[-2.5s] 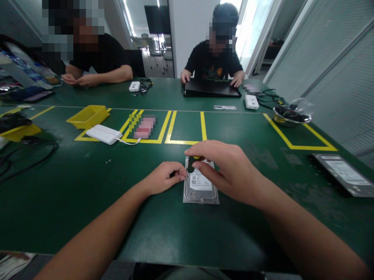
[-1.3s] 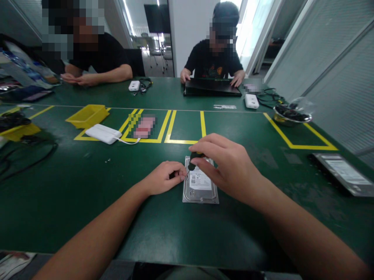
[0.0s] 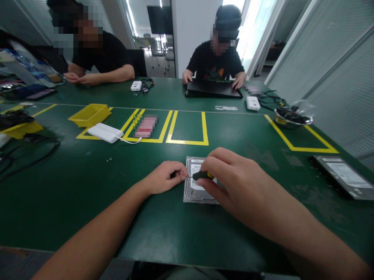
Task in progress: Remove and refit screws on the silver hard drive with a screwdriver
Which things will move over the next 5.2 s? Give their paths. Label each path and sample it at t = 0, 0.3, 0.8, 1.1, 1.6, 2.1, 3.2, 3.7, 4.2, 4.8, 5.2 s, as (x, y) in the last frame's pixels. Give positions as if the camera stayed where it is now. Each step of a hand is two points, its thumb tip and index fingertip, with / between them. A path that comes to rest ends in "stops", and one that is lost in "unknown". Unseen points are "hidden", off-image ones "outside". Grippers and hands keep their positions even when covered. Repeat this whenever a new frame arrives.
black and yellow screwdriver: (200, 177) (198, 180) (194, 172) (192, 166) (189, 160) stops
right hand: (203, 181)/(205, 182) (205, 188)/(199, 186) (203, 173)/(196, 178) (203, 164)/(192, 167) (190, 159)/(182, 156) (190, 154)/(182, 151) (188, 155)/(182, 152) (196, 155)/(184, 156) (200, 154)/(185, 155) (193, 158)/(182, 158) (199, 154)/(185, 155)

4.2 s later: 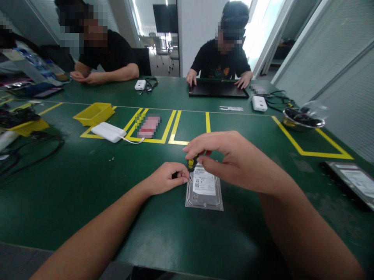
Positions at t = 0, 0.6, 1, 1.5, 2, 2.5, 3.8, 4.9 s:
right hand: (204, 159)/(189, 161) (196, 164)/(185, 164) (203, 160)/(188, 160) (200, 159)/(190, 159) (192, 161)/(192, 159) (180, 162)/(188, 163) (190, 161)/(183, 160) (198, 157)/(185, 161)

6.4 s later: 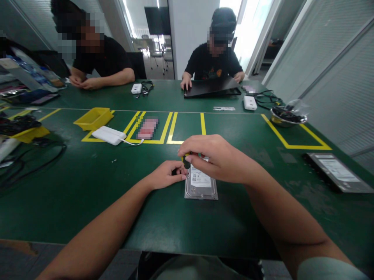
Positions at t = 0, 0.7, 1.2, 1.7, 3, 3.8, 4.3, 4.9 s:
right hand: (189, 157)/(180, 158) (188, 157)/(180, 159) (192, 156)/(179, 157) (183, 160)/(184, 157) (191, 154)/(178, 155) (180, 155)/(191, 152) (180, 156)/(186, 152) (190, 154)/(180, 155)

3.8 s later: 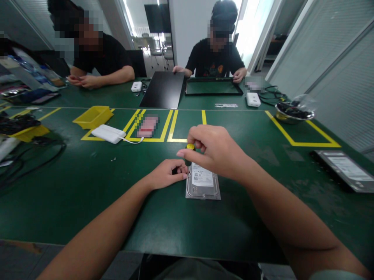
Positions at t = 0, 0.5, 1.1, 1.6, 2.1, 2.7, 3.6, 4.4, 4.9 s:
right hand: (180, 152)/(192, 149) (180, 154)/(186, 149) (191, 152)/(179, 153) (194, 148)/(179, 149) (197, 149)/(180, 153) (195, 150)/(179, 152) (187, 155)/(188, 152) (186, 151)/(183, 154) (199, 147)/(181, 152)

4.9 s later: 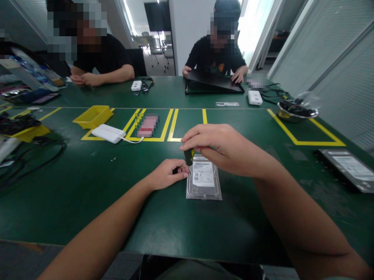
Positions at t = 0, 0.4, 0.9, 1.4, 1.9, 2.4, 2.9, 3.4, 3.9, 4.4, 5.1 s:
black and yellow screwdriver: (189, 156) (193, 150) (190, 156) stops
right hand: (200, 146)/(182, 151) (182, 151)/(190, 147) (188, 147)/(183, 150) (187, 156)/(183, 159) (190, 153)/(181, 154) (191, 152)/(181, 157) (191, 151)/(180, 156) (197, 151)/(178, 157) (195, 150)/(178, 155) (188, 155)/(182, 156) (197, 151)/(184, 156)

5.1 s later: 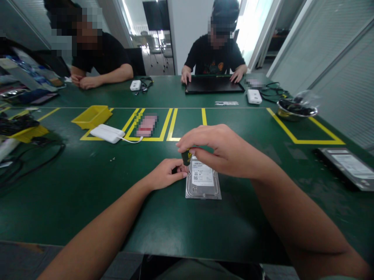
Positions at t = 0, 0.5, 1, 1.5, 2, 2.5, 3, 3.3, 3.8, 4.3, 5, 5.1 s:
black and yellow screwdriver: (186, 157) (187, 156) (187, 156) (186, 156) (190, 153) (189, 155) (187, 158) (187, 157) (190, 152) stops
right hand: (196, 150)/(182, 155) (192, 150)/(180, 154) (194, 148)/(178, 149) (188, 153)/(180, 151) (179, 154)/(191, 150) (194, 150)/(178, 151) (196, 150)/(179, 157) (192, 152)/(180, 153) (177, 153)/(191, 149) (176, 152)/(190, 150) (191, 155)/(184, 145) (191, 154)/(185, 146)

